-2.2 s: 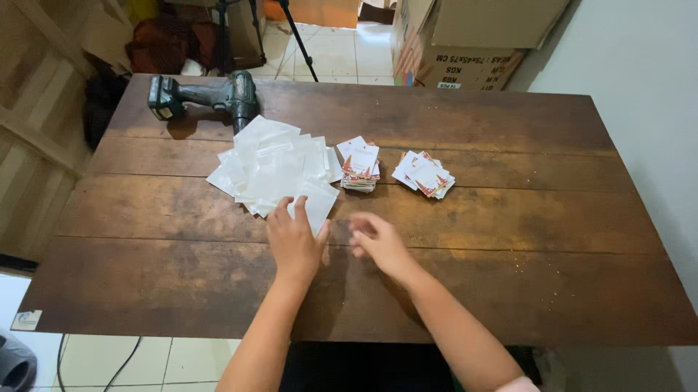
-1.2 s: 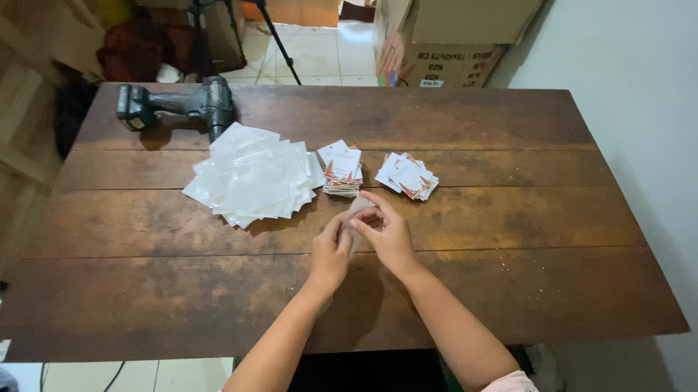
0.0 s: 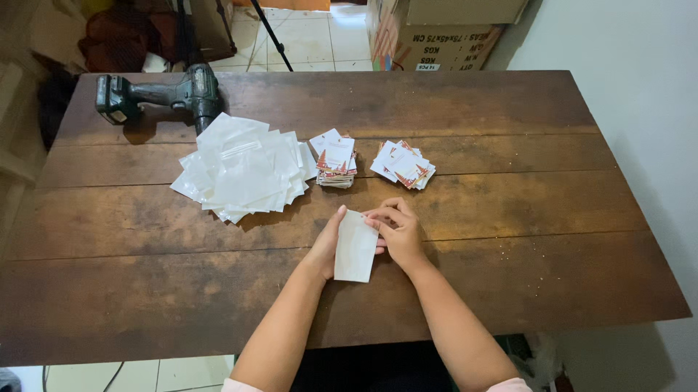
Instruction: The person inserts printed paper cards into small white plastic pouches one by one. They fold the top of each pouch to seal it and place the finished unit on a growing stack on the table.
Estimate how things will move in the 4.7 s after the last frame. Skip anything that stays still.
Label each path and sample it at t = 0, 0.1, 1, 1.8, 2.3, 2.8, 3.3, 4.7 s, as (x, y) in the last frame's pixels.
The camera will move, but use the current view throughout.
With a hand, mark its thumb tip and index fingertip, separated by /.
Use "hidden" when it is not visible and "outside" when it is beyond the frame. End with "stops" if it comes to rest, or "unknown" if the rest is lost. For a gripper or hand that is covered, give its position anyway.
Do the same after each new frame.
printed paper card: (407, 164) (407, 164) (407, 164) (407, 164) (407, 164) (406, 165) (405, 165) (376, 199)
right hand: (365, 221)/(370, 218) (364, 220)/(368, 217) (368, 218)/(366, 220) (367, 234)/(371, 230) (365, 232)/(367, 224) (415, 164)/(417, 152) (408, 164)/(409, 151) (376, 201)/(379, 181)

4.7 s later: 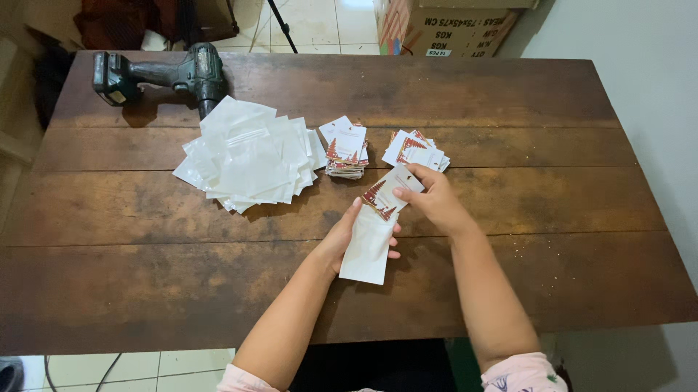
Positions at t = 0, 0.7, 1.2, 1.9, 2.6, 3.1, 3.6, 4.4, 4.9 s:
white plastic pouch: (369, 246) (371, 248) (369, 248) (370, 252) (369, 246) (370, 250) (374, 251) stops
printed paper card: (392, 192) (396, 196) (395, 198) (399, 203) (381, 194) (378, 196) (382, 199) (384, 208) (380, 209)
left hand: (364, 197)/(399, 219) (369, 201)/(402, 223) (371, 202)/(399, 224) (377, 206)/(400, 228) (356, 197)/(399, 216) stops
right hand: (391, 193)/(395, 172) (399, 194)/(389, 181) (401, 198)/(391, 188) (399, 201)/(381, 192) (381, 202)/(365, 188) (377, 202)/(360, 177) (379, 203)/(364, 189) (379, 207)/(362, 201) (377, 214)/(361, 201)

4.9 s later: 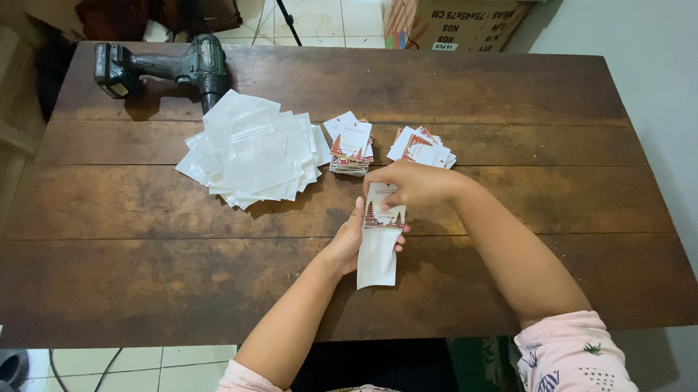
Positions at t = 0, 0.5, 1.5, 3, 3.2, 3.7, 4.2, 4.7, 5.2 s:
white plastic pouch: (378, 254) (376, 251) (377, 250) (358, 246) (364, 198) (341, 213) stops
printed paper card: (385, 206) (378, 201) (379, 199) (398, 206) (415, 196) (390, 228) (397, 228) (395, 230) (388, 226)
left hand: (360, 193)/(403, 220) (349, 189)/(401, 210) (353, 191)/(401, 212) (343, 187)/(391, 202) (328, 182)/(354, 175) (348, 211)/(355, 189) (341, 214)/(359, 194) stops
right hand: (382, 211)/(365, 198) (379, 205)/(362, 193) (385, 209)/(365, 183) (387, 238)/(389, 205) (390, 215)/(405, 189) (378, 227)/(394, 221) (384, 226)/(395, 225) (378, 228)/(395, 226) (399, 220)/(394, 226)

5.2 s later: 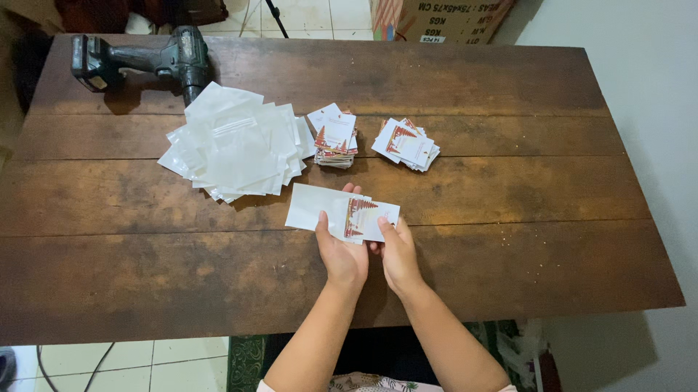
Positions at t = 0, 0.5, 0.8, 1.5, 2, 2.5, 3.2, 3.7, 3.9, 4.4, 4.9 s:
white plastic pouch: (325, 211) (330, 217) (331, 218) (366, 248) (364, 234) (363, 232) (363, 233) (364, 232) (364, 233) (363, 235) (366, 217)
printed paper card: (372, 220) (372, 224) (368, 221) (374, 213) (366, 203) (362, 215) (362, 224) (363, 226) (363, 227) (363, 240) (366, 222)
left hand: (321, 213)/(343, 189) (323, 219)/(349, 191) (326, 221)/(349, 192) (354, 185)/(399, 215) (342, 178)/(388, 195) (342, 179)/(377, 183) (340, 175)/(377, 180) (339, 176)/(371, 174) (335, 178)/(365, 174) (336, 176)/(364, 173) (347, 181)/(357, 184)
right hand: (382, 214)/(378, 219) (380, 221)/(379, 223) (371, 217)/(373, 215) (380, 224)/(369, 193) (371, 190)/(367, 176) (370, 186)/(361, 188) (365, 195)/(361, 200) (362, 200)/(362, 202) (359, 201)/(362, 201) (359, 202)/(361, 212) (378, 199)/(381, 189)

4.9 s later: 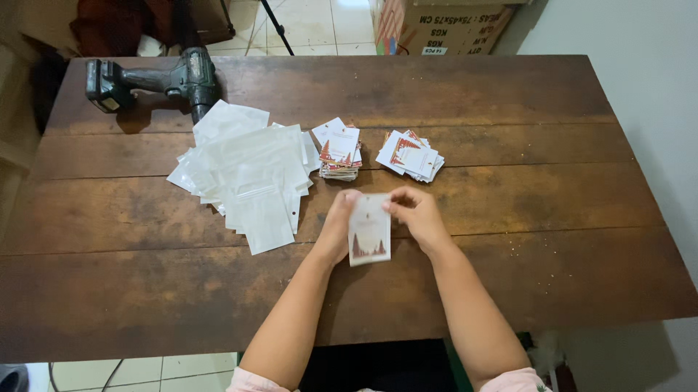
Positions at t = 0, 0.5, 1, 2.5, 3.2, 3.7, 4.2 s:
white plastic pouch: (370, 229) (374, 224) (368, 229) (265, 272) (213, 285) stops
printed paper card: (370, 234) (373, 231) (368, 235) (266, 279) (211, 293) stops
white plastic pouch: (264, 220) (264, 220) (264, 220) (264, 220) (264, 220) (262, 220) (254, 193)
left hand: (351, 193)/(360, 195) (373, 206)/(372, 208) (374, 206)/(362, 202) (240, 273)/(234, 265) (190, 285)/(184, 276) (261, 253)/(253, 240) (283, 215)/(258, 189)
right hand: (382, 210)/(384, 200) (367, 201)/(371, 201) (383, 196)/(374, 205) (282, 279)/(283, 256) (227, 301)/(223, 275) (285, 248)/(282, 232) (298, 232)/(287, 213)

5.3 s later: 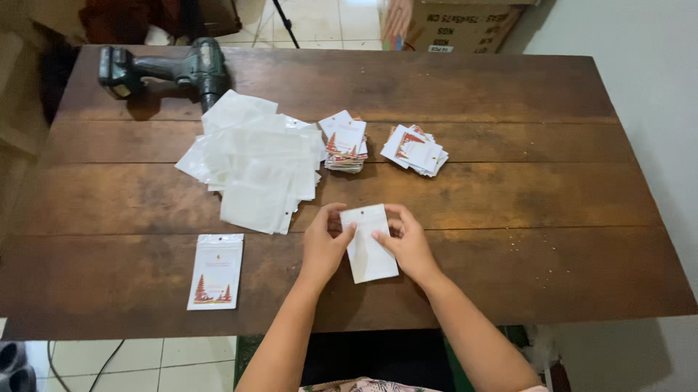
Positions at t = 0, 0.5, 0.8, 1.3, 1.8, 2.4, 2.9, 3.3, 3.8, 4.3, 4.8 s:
white plastic pouch: (369, 244) (379, 249) (383, 249) (383, 251) (383, 250) (383, 252) (383, 252) (383, 252) (380, 247) (374, 238) (364, 232)
printed paper card: (418, 151) (418, 151) (418, 151) (418, 153) (421, 160) (379, 202) (376, 206) (378, 201) (397, 190) (404, 203) (404, 226)
left hand: (356, 224)/(349, 208) (366, 242)/(363, 221) (365, 237)/(364, 222) (370, 236)/(367, 223) (361, 227)/(364, 221) (371, 208)/(369, 199) (371, 208)/(369, 201) (368, 203)/(366, 195) (369, 233)/(355, 213) (374, 227)/(359, 201) (373, 212)/(369, 206)
right hand: (370, 238)/(380, 206) (381, 245)/(395, 217) (405, 199)/(408, 189) (420, 167)/(432, 146) (436, 172)/(430, 150) (386, 199)/(388, 187) (385, 201)/(387, 196) (386, 199)/(388, 183) (407, 189)/(411, 180) (409, 202)/(419, 182) (396, 213)/(399, 197)

